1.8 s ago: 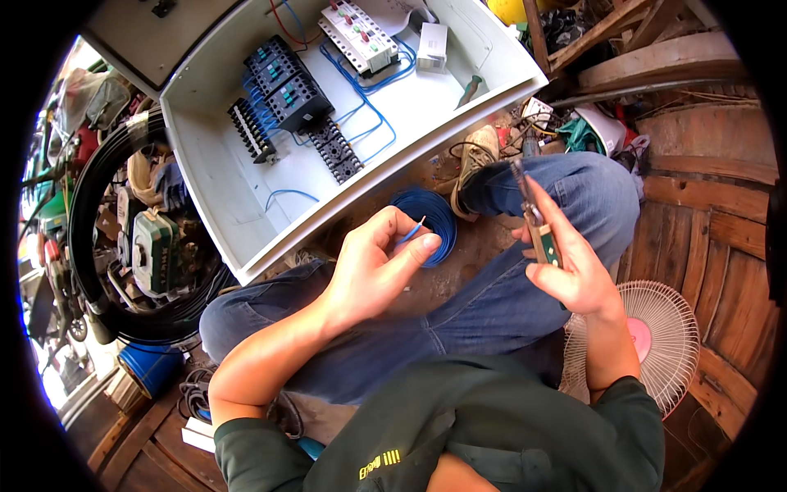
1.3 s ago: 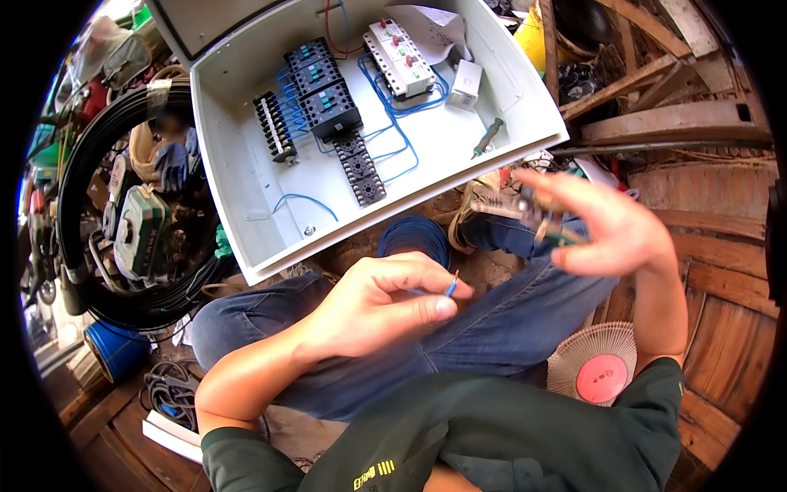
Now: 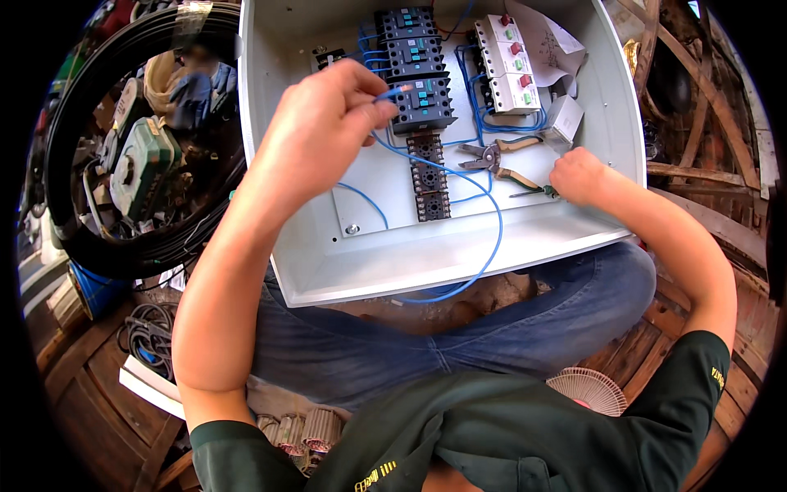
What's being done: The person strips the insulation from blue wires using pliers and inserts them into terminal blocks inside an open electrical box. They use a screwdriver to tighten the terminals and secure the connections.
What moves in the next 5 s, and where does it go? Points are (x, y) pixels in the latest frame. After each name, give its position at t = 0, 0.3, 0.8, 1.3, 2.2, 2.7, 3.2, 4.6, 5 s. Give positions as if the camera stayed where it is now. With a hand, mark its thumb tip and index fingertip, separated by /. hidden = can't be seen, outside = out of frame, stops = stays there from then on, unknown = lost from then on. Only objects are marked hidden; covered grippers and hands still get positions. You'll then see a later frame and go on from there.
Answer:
long blue wire: (492, 203) (470, 157) (524, 152) (495, 139) (430, 156) (446, 146) (455, 143) (421, 170) (415, 174)
left hand: (383, 109)/(379, 104) (336, 27)/(333, 16) (319, 123)/(326, 112) (344, 174)/(351, 168) (362, 164)/(364, 131) (384, 153)/(357, 127) (395, 158)/(356, 122) (380, 160)/(382, 156) (407, 189)/(395, 184)
right hand: (568, 188)/(571, 188) (489, 124)/(473, 156) outside (392, 4)/(400, 9) (360, 19)/(351, 12) (370, 21)/(364, 19) (360, 25)/(358, 25) (374, 13)/(378, 12) (532, 168)/(538, 164)

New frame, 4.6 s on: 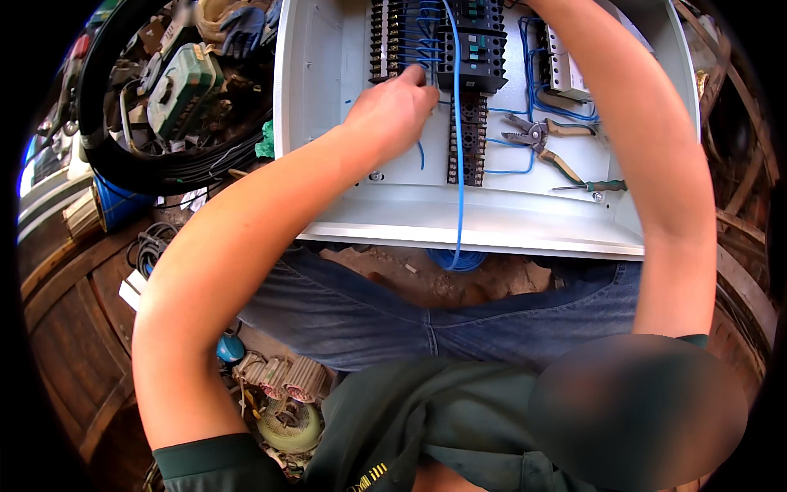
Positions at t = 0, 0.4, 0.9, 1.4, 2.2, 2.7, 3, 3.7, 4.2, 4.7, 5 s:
green-handled screwdriver: (593, 186) (593, 186) (589, 191) (293, 213) (316, 199) (293, 225) (316, 204) (295, 209) (302, 212) (313, 215) (301, 233)
long blue wire: (459, 129) (453, 134) (465, 137) (488, 134) (504, 139) (511, 147) (523, 152) (545, 135) (541, 140) stops
left hand: (418, 112)/(421, 109) (441, 147)/(429, 140) (428, 135)/(426, 125) (416, 127)/(423, 121) (423, 123)/(428, 118) (420, 117)/(438, 115) (443, 119)/(454, 112) (449, 118)/(445, 110) stops
right hand: outside (577, 156)/(584, 154) (630, 191)/(629, 188) (502, 136)/(514, 116) (463, 139)/(502, 131) (458, 146)/(449, 122) (446, 129)/(442, 103) (466, 127)/(453, 100) (459, 128)/(460, 104) (480, 131)/(468, 108) (486, 140)/(468, 128)

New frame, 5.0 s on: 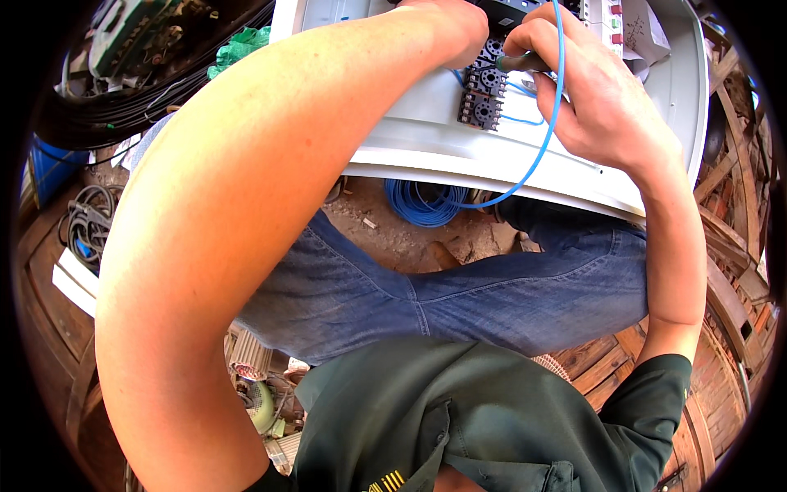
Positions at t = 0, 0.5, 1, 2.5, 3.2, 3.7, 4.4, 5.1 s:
green-handled screwdriver: (514, 61) (509, 66) (519, 65) (514, 70) (512, 66) (550, 78) (589, 94) (585, 113)
long blue wire: (558, 98) (555, 103) (560, 104) (548, 108) (545, 105) (550, 103) (500, 83) (417, 46)
left hand: (472, 52)/(456, 44) (473, 50)/(459, 43) (465, 52)/(461, 44) (458, 58)/(453, 53) (466, 59)/(456, 50) (471, 54)/(461, 47) (411, 11)/(420, 10) (440, 66)/(425, 56)
right hand: (545, 77)/(529, 58) (515, 66)/(525, 46) (533, 71)/(543, 64) (526, 74)/(534, 59) (520, 65)/(534, 65) (526, 82)/(535, 73) (603, 97)/(607, 87) (599, 123)/(600, 112)

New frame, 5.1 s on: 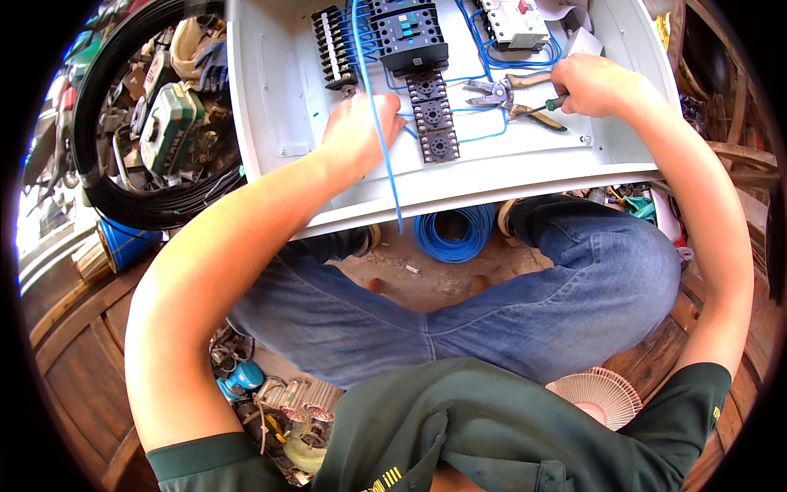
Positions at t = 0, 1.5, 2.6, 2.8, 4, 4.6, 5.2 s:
green-handled screwdriver: (551, 105) (535, 108) (542, 112) (529, 102) stops
long blue wire: (374, 113) (356, 120) (416, 105) (414, 100) (392, 99) (370, 101) (380, 96)
left hand: (398, 121)/(385, 118) (400, 122)/(392, 122) (396, 111)/(392, 114) (396, 115)/(393, 114) (391, 110)/(389, 101) (397, 109)/(388, 88) (396, 113)/(393, 101)
right hand: (572, 107)/(570, 95) (558, 108)/(558, 95) (565, 114)/(568, 106) (545, 89)/(547, 78) outside outside outside

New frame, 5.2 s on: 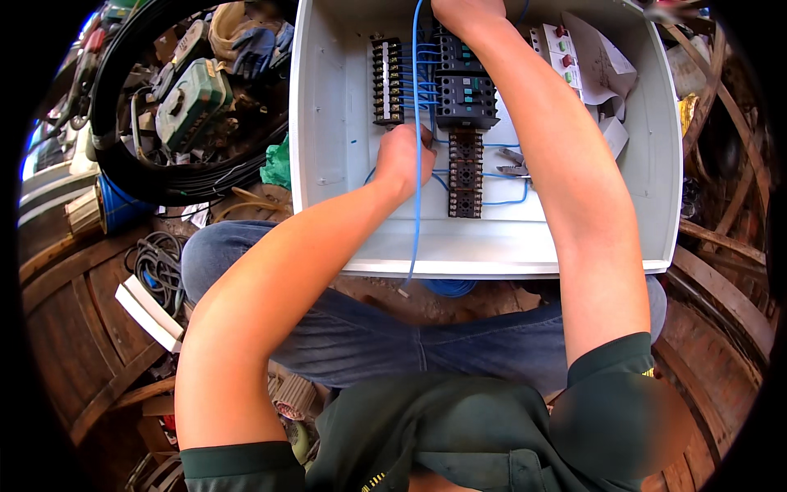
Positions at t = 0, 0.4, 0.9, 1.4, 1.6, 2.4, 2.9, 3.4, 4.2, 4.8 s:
long blue wire: (417, 135) (456, 122) (490, 124) (513, 108) (527, 101) (513, 121) (500, 125) (510, 123) (474, 134) (482, 135)
left hand: (428, 155)/(426, 142) (433, 170)/(430, 151) (426, 155)/(432, 152) (425, 33)/(425, 34) (434, 35)/(436, 36) (434, 25)/(434, 24) (432, 23)/(433, 23) (427, 27)/(428, 25) (409, 34)/(413, 26) (405, 31)/(409, 26)
right hand: outside outside outside outside outside outside outside outside (424, 19)/(427, 18) (429, 27)/(423, 27)

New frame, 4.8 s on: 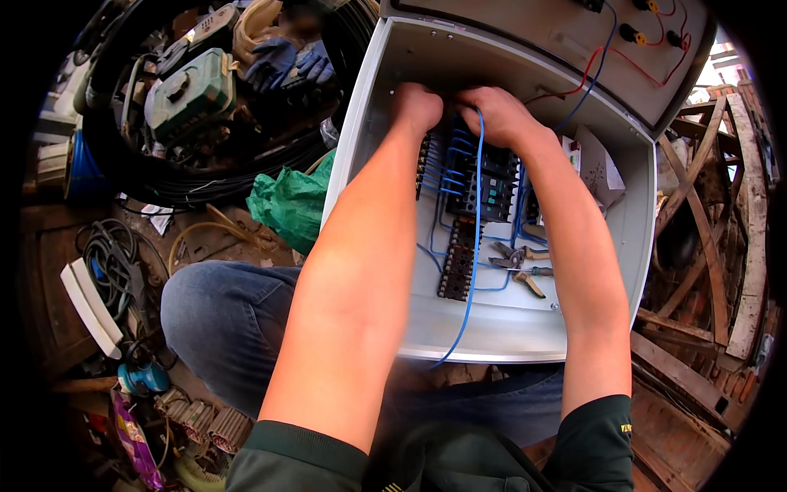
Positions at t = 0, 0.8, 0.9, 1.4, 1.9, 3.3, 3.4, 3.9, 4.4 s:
long blue wire: (477, 221) (612, 234) (613, 231) (563, 223) (550, 242) (457, 243) (454, 242) (468, 248) (459, 246)
left hand: (433, 101)/(436, 96) (445, 96)/(448, 87) (447, 96)/(450, 88) (449, 99)/(450, 99) (448, 98)/(449, 91) (416, 83)/(429, 81) (414, 81)/(427, 79) (414, 82)/(427, 80) (426, 87)/(433, 85)
right hand: (464, 109)/(455, 106) (601, 119)/(592, 115) (596, 105)/(586, 97) (576, 84)/(578, 85) (560, 131)/(564, 135) (517, 139)/(511, 132) stops

